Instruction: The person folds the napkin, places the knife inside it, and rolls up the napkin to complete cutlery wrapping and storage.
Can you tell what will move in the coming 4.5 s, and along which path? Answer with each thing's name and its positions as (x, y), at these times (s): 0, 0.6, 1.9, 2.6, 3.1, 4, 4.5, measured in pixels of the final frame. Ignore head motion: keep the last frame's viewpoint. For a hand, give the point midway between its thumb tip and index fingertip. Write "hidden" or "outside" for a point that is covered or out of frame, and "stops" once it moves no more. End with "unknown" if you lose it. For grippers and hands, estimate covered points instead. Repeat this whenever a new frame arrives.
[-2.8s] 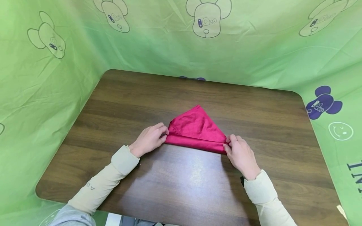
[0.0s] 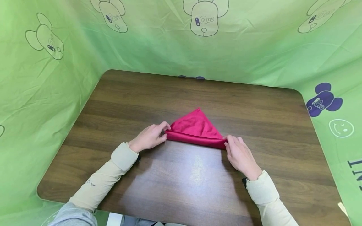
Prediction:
left hand: (171, 133) (170, 134) (170, 134) (174, 142) (172, 141) (170, 133) (171, 131)
right hand: (230, 143) (228, 143) (227, 144) (226, 153) (225, 150) (228, 143) (229, 140)

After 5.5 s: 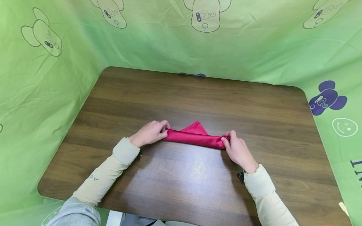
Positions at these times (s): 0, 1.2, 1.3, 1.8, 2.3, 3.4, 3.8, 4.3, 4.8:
left hand: (170, 131) (174, 139) (174, 141) (172, 139) (171, 134) (171, 130) (171, 130) (173, 133) (174, 135)
right hand: (229, 138) (225, 148) (225, 149) (225, 147) (226, 143) (227, 137) (227, 137) (224, 139) (222, 141)

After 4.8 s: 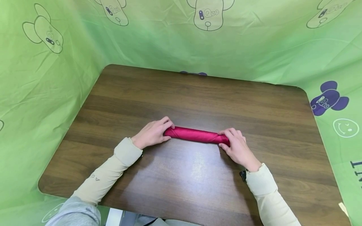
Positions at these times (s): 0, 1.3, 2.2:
left hand: (175, 134) (176, 127) (177, 123)
right hand: (223, 141) (224, 133) (224, 130)

